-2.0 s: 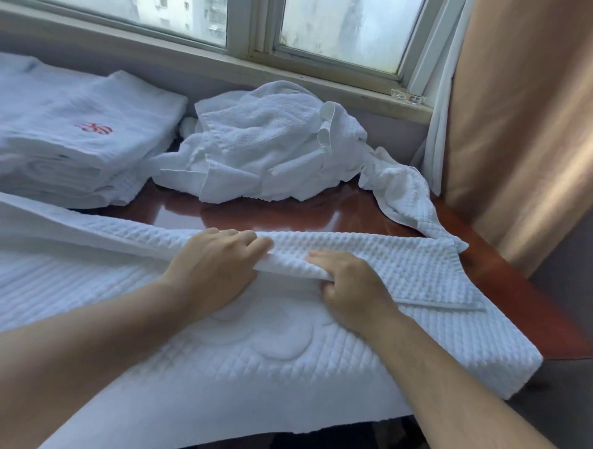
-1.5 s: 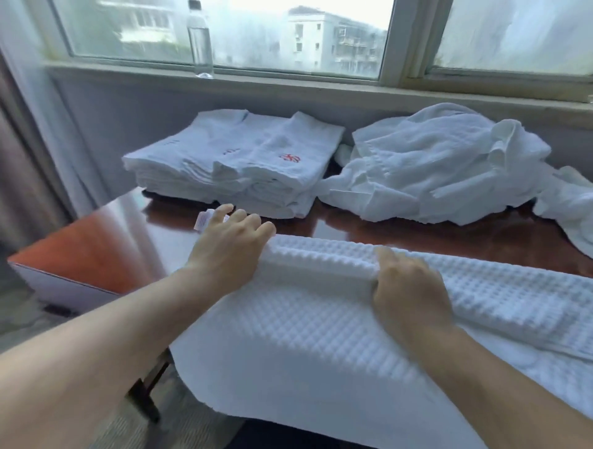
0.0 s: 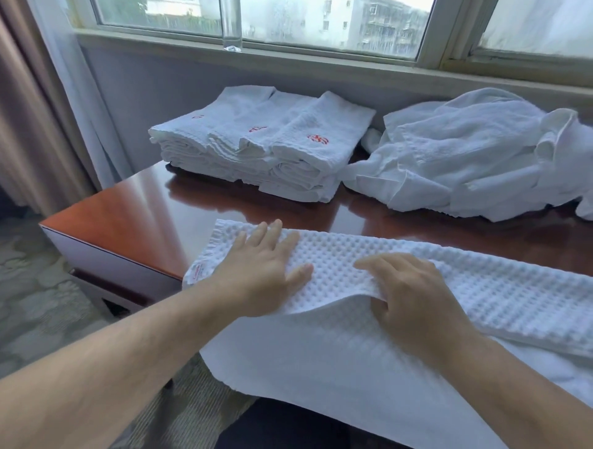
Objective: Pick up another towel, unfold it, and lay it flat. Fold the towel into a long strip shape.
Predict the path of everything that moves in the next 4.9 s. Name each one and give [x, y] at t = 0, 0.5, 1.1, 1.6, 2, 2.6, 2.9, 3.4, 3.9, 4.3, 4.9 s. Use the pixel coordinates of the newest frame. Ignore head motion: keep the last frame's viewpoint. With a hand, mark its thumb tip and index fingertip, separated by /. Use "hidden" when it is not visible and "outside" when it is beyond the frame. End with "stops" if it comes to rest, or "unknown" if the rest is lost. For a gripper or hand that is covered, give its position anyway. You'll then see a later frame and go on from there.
white quilted towel: [454, 338] [436, 307] [414, 303] [452, 322] [458, 334] [434, 332] [427, 327] [405, 311] [440, 327] [494, 338] [462, 327]
left hand: [307, 263]/[296, 228] [307, 235]/[301, 204] [295, 225]/[295, 200] [426, 263]/[439, 255] [398, 279]/[438, 274] [297, 251]/[348, 237] [269, 245]/[304, 223] [222, 245]/[251, 218] [547, 324]/[549, 291] outside [530, 297]/[527, 266]
right hand: [377, 303]/[358, 270] [375, 268]/[358, 250] [492, 296]/[470, 266] [562, 312]/[539, 282] outside outside [362, 282]/[355, 265] [330, 269]/[330, 275] outside outside [577, 298]/[592, 279]

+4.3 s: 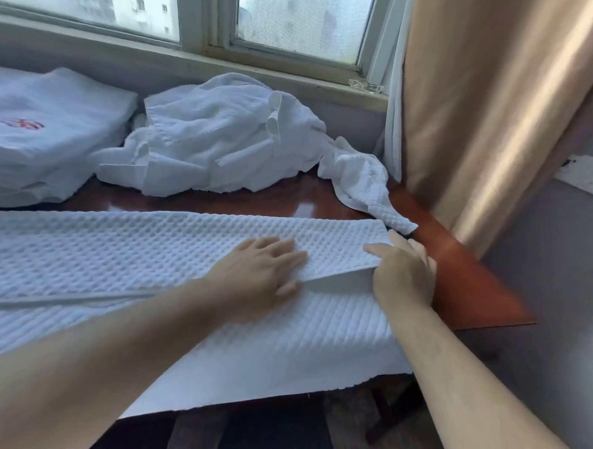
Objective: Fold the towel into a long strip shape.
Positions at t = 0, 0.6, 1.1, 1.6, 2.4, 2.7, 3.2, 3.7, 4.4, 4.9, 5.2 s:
white quilted towel: [185, 296] [190, 294] [176, 289] [177, 301] [169, 308] [171, 315] [182, 288] [229, 257] [184, 268] [159, 249] [146, 252]
left hand: [302, 278]/[309, 250] [260, 248]/[266, 223] [264, 243]/[268, 239] [327, 341]/[337, 311] [300, 405]/[339, 322] [274, 382]/[334, 328] [275, 273]/[270, 286] [284, 215]/[252, 216] [192, 200]/[197, 199] outside outside
right hand: [391, 259]/[365, 241] [295, 238]/[311, 221] [335, 259]/[341, 239] [442, 328]/[471, 320] [422, 334]/[443, 331] [430, 342]/[427, 318] [413, 257]/[420, 281] [375, 211]/[383, 230] [217, 208]/[215, 205] outside/[18, 265] outside

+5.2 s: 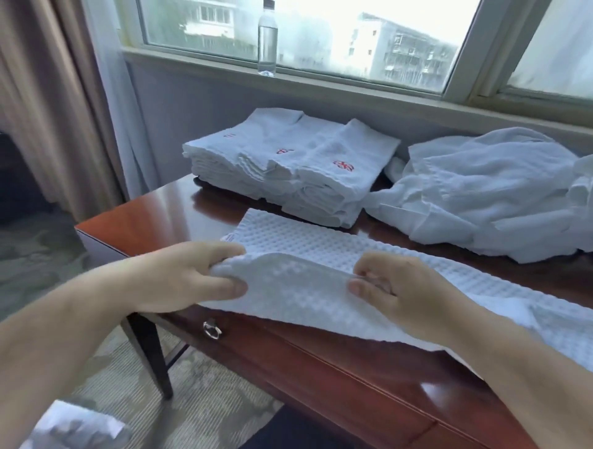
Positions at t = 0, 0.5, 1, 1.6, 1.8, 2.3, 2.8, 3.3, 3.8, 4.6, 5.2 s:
white quilted towel: [408, 296] [382, 297] [377, 302] [430, 312] [429, 314] [427, 314] [436, 313] [447, 319] [444, 313] [455, 316] [461, 324]
left hand: [247, 291]/[241, 277] [252, 202]/[244, 220] [249, 221]/[232, 236] [410, 280]/[414, 256] [436, 296]/[435, 261] [438, 272]/[422, 266] [450, 260]/[421, 253] [472, 309]/[461, 278] [469, 318]/[455, 274] outside outside
right hand: [347, 282]/[359, 286] [361, 220]/[369, 227] [351, 238]/[365, 242] [465, 270]/[511, 289] [500, 290]/[540, 309] [531, 301]/[553, 315] [535, 277]/[546, 289] [497, 322]/[490, 296] outside outside outside

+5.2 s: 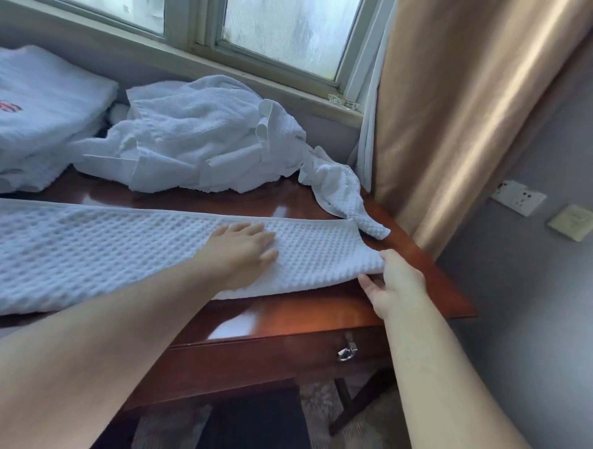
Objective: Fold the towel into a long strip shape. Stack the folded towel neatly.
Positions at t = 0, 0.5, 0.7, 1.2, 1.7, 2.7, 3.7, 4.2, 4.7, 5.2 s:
white quilted towel: [176, 255] [162, 254] [165, 254] [171, 253] [113, 235] [76, 250] [57, 254] [22, 272] outside outside
left hand: [276, 247]/[275, 237] [260, 246]/[260, 227] [258, 232]/[265, 224] [11, 115]/[90, 179] outside outside [32, 218]/[44, 186] [6, 236]/outside outside outside
right hand: [372, 252]/[370, 253] [363, 222]/[362, 225] [367, 205]/[368, 208] [97, 158]/[90, 160] outside [34, 202]/[73, 189] [117, 206]/[120, 189] [110, 239]/[135, 236] outside outside

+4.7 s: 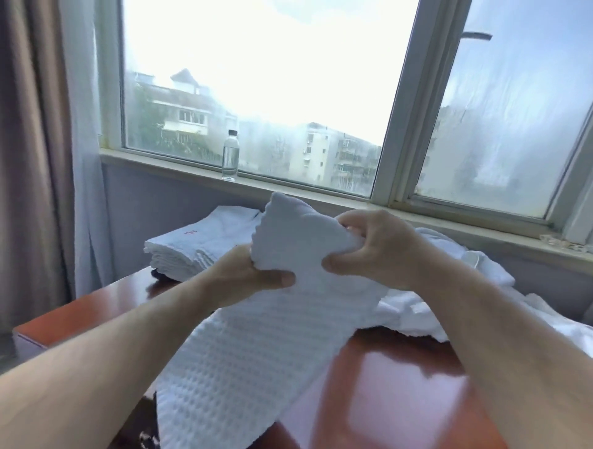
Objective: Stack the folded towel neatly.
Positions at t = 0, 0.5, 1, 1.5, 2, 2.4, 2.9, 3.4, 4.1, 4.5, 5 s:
white quilted towel: [264, 329] [180, 228] [158, 216] [180, 187] [204, 176] [206, 186] [209, 190] [268, 243] stops
white quilted towel: [556, 319] [556, 319] [556, 319] [556, 319] [556, 319] [556, 319] [556, 319] [556, 319] [556, 319] [556, 319] [555, 341]
left hand: [293, 279]/[294, 261] [232, 217]/[240, 218] [195, 238]/[194, 245] [188, 245]/[200, 230] [198, 207]/[192, 219] [191, 216]/[187, 215] [206, 229]/[205, 221] [241, 236]/[236, 227] [420, 313]/[421, 300] [441, 331]/[440, 299] [441, 339]/[454, 323]
right hand: [323, 260]/[328, 241] [284, 240]/[289, 234] [235, 261]/[238, 248] [238, 226]/[240, 217] [246, 211]/[242, 216] [241, 222]/[242, 222] [233, 226]/[237, 225] [262, 230]/[262, 238] [459, 316]/[452, 320] [524, 352]/[569, 341] [509, 347]/[546, 332]

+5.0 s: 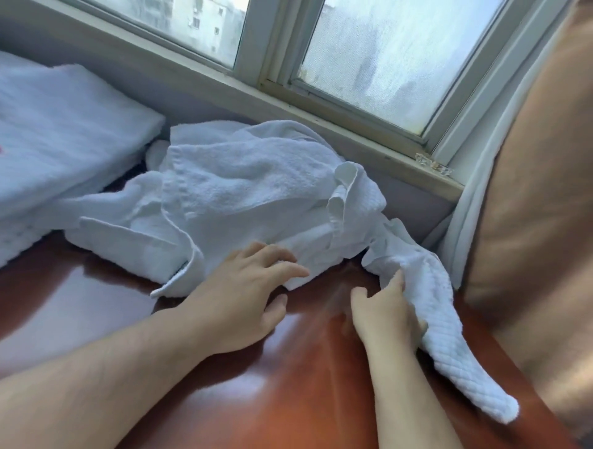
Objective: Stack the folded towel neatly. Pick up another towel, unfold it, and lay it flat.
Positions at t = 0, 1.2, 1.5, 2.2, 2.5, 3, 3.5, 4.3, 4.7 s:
white quilted towel: [428, 296] [289, 350] [299, 364] outside outside outside outside outside hidden
left hand: [286, 293]/[309, 268] [276, 230]/[296, 278] [256, 315]/[275, 305] [59, 373]/[58, 373] [44, 359]/[127, 290] [114, 342]/[102, 320] outside/[226, 372] outside outside
right hand: [367, 286]/[406, 266] [324, 286]/[315, 281] [332, 292]/[317, 291] [192, 422]/[185, 385] [206, 444]/[247, 333] [326, 395]/[361, 329] [374, 444]/[387, 442] [195, 422]/[200, 398] outside

